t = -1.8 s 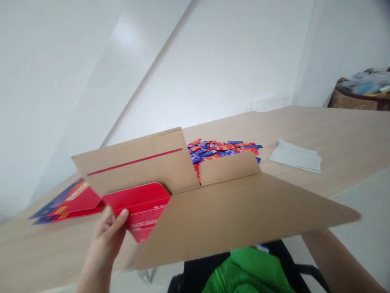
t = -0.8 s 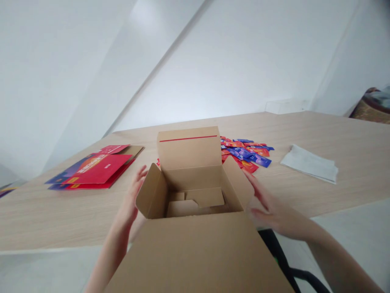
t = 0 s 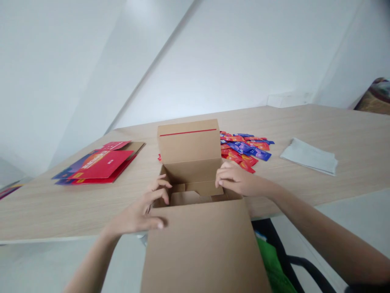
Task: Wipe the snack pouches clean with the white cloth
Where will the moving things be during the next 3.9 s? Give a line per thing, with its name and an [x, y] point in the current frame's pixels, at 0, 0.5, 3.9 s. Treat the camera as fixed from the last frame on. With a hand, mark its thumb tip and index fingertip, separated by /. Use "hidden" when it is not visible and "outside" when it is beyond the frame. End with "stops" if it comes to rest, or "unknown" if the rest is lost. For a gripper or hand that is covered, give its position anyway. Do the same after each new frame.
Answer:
red printed cardboard box: [195, 203] [197, 199] [251, 107]
left hand: [165, 230]/[167, 209] [182, 181]/[180, 183] unknown
right hand: [217, 182]/[220, 192] [214, 219]/[227, 214] unknown

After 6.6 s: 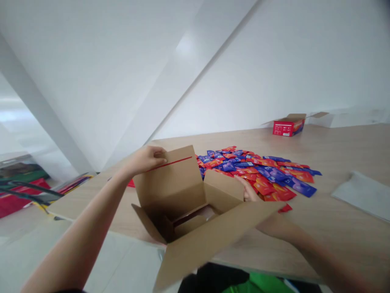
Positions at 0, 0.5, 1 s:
left hand: [169, 159]/[167, 159] [124, 198]/[142, 189] [149, 192]/[151, 188]

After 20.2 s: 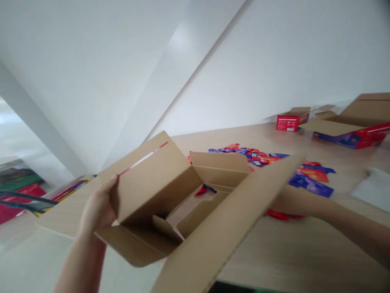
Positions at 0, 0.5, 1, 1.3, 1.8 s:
red printed cardboard box: [186, 208] [217, 209] [203, 213] [200, 214] [208, 223]

